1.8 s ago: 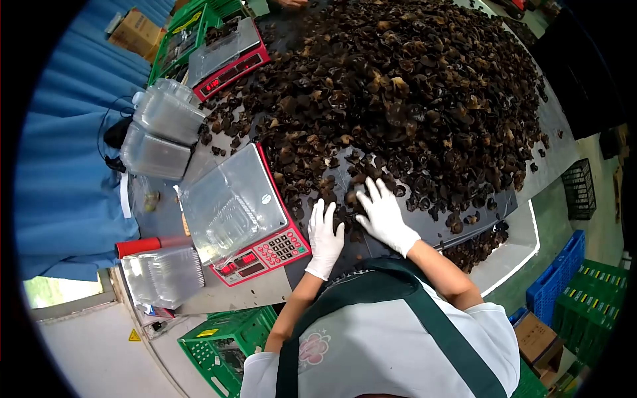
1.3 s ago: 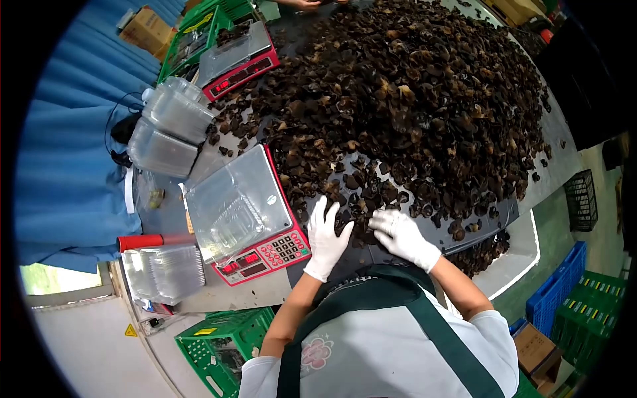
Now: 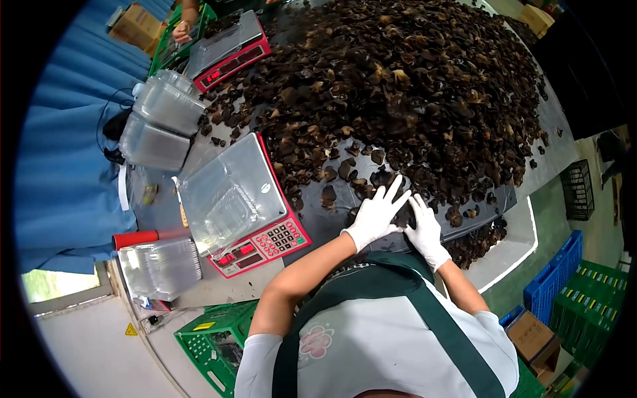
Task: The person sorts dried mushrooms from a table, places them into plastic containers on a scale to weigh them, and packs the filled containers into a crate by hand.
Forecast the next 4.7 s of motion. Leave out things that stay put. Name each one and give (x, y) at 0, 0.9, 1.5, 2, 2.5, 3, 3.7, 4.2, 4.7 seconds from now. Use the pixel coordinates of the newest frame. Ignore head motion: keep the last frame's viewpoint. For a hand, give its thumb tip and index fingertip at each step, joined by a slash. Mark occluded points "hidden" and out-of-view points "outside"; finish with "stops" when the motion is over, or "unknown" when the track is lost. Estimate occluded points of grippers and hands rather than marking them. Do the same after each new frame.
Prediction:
handful of dark dried mushrooms: (402, 214) (210, 200) (227, 213) (227, 219) (227, 219) (227, 219) (227, 219) (227, 219) hidden
handful of dark dried mushrooms: hidden hidden hidden hidden (363, 200) (359, 182) (327, 192) (303, 206) (229, 214)
left hand: (399, 228)/(408, 190) (220, 197)/(205, 185) (228, 205)/(212, 188) (360, 253)/(360, 213) (354, 204)/(354, 199) (364, 202)/(356, 167) (313, 188)/(332, 179) (288, 195)/(307, 189) (235, 216)/(224, 207)
right hand: (405, 226)/(411, 197) (373, 211)/(373, 191) (355, 201)/(349, 196) (441, 232)/(442, 214) (372, 215)/(372, 204) (368, 188)/(364, 161) (329, 222)/(323, 208) (348, 174)/(347, 162) (427, 188)/(425, 182)

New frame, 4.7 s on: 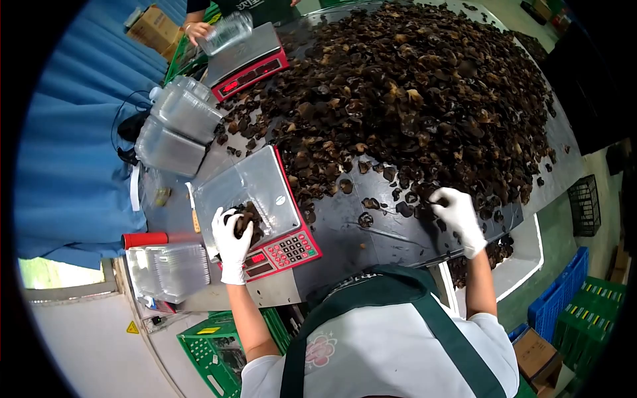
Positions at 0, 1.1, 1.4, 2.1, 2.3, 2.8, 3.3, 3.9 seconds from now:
handful of dark dried mushrooms: hidden (361, 205) (343, 185) (350, 217) (361, 225) (357, 232) stops
left hand: (249, 226)/(239, 216) (359, 212)/(359, 205) (341, 192)/(339, 178) (344, 210)/(354, 204) (348, 217)/(364, 213) (347, 220)/(356, 221) stops
right hand: (436, 206)/(435, 200) (372, 184)/(370, 179) (481, 250)/(477, 240) (405, 213)/(409, 209) (402, 210)/(408, 208) (401, 184)/(403, 181) (421, 201)/(421, 186) (468, 219)/(463, 207)

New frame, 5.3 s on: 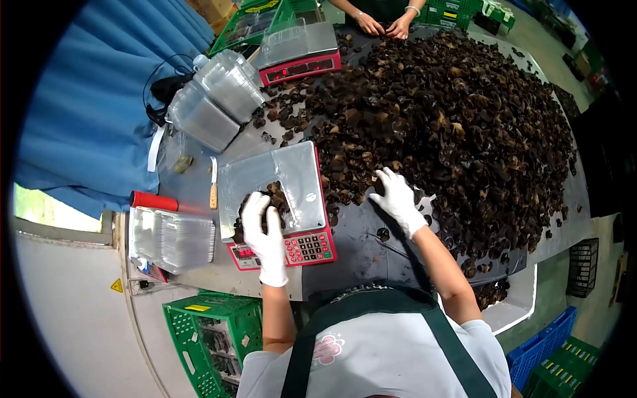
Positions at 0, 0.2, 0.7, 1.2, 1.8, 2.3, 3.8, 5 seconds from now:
handful of dark dried mushrooms: hidden hidden hidden hidden (369, 241) (372, 244) (368, 227) (264, 205)
left hand: (270, 210)/(265, 199) (338, 230)/(340, 218) (368, 229)/(377, 228) (360, 226)/(373, 226) (367, 233)/(376, 230) (371, 234)/(383, 232) (353, 218)/(371, 213) (274, 212)/(251, 182)
right hand: (373, 196)/(379, 170) (357, 202)/(360, 180) (388, 210)/(392, 203) (384, 204)/(387, 198) (405, 182)/(411, 167) (400, 196)/(406, 189) (396, 212)/(396, 200) (395, 231)/(396, 225)

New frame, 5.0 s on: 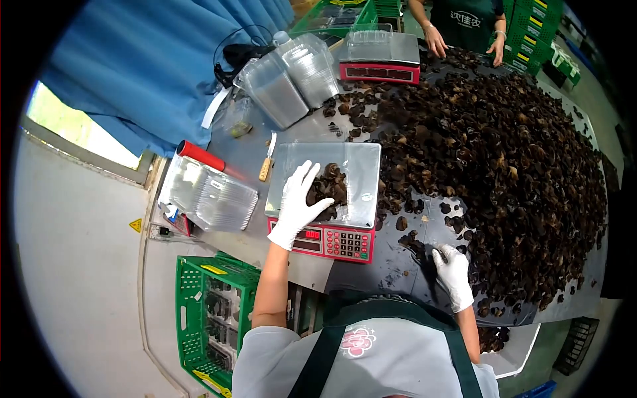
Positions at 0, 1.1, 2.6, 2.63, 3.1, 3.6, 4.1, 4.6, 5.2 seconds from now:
large light-brown dried mushroom: hidden hidden hidden hidden (430, 188) (426, 191) (420, 206) (327, 215) (241, 223)
left hand: (330, 201)/(317, 166) (275, 215)/(271, 195) (282, 208)/(283, 192) (282, 208)/(283, 192) (279, 206)/(279, 192) (267, 209)/(267, 198) (308, 213)/(308, 193) (319, 221)/(330, 197) (235, 229)/(241, 209)
right hand: (434, 252)/(436, 246) (422, 245)/(426, 244) (422, 187)/(424, 168) (423, 188)/(424, 170) (424, 192)/(438, 173) (430, 194)/(428, 189) (421, 212)/(417, 206) (369, 220)/(367, 212) (283, 203)/(282, 188)

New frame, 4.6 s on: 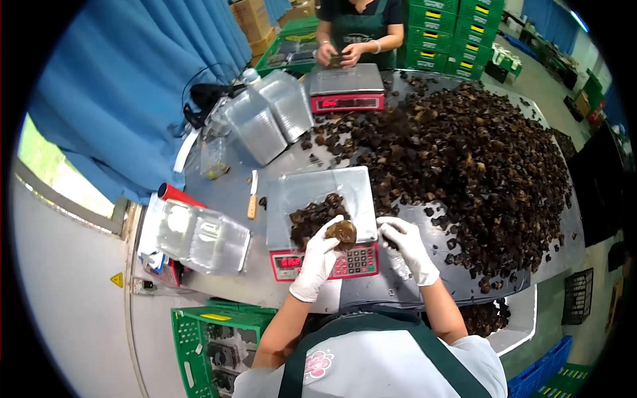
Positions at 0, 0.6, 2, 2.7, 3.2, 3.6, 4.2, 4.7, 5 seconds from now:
clear plastic clamshell container: (315, 208) (315, 208) (315, 208) (315, 208) (315, 208) (315, 208) (315, 209) (321, 222) (322, 219)
large light-brown dried mushroom: (341, 233) (251, 258) hidden hidden hidden hidden hidden hidden hidden
small clump of dark dried mushrooms: hidden hidden (408, 246) (393, 229) (331, 203) (331, 203) (331, 203) hidden hidden
left hand: (338, 239)/(340, 217) (246, 266)/(246, 245) (257, 245)/(259, 234) (262, 241)/(264, 232) (271, 244)/(272, 233) (262, 235)/(260, 224) (271, 179)/(272, 174) (293, 253)/(289, 244) (299, 253)/(300, 251)
right hand: (382, 228)/(377, 222) (291, 232)/(286, 219) (410, 252)/(418, 237) (395, 234)/(394, 226) (334, 209)/(330, 195) (372, 201)/(372, 191) (387, 213)/(384, 207) (362, 233)/(362, 225) (361, 221)/(361, 221)

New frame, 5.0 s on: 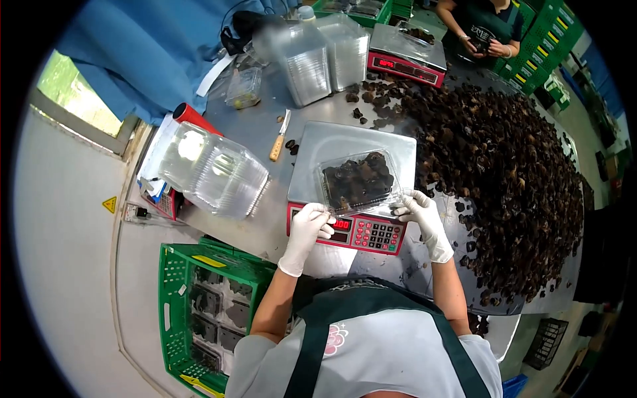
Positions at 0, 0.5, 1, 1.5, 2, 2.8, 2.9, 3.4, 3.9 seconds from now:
clear plastic clamshell container: (358, 182) (361, 187) (354, 246) (327, 263) (294, 298) (240, 374) (238, 373) hidden hidden
left hand: (326, 213)/(327, 211) (329, 214)/(325, 212) (310, 225)/(304, 215) (279, 246)/(270, 242) (225, 302)/(243, 265) (223, 371)/(222, 377) (209, 360)/(204, 366) (213, 215)/(204, 200) (232, 185)/(225, 183)
right hand: (403, 197)/(401, 196) (400, 208)/(400, 205) (400, 221)/(400, 219) (371, 236)/(370, 237) (312, 283)/(315, 278) (310, 290)/(305, 285) (312, 288)/(309, 284) (335, 282)/(334, 275) (385, 282)/(385, 278)

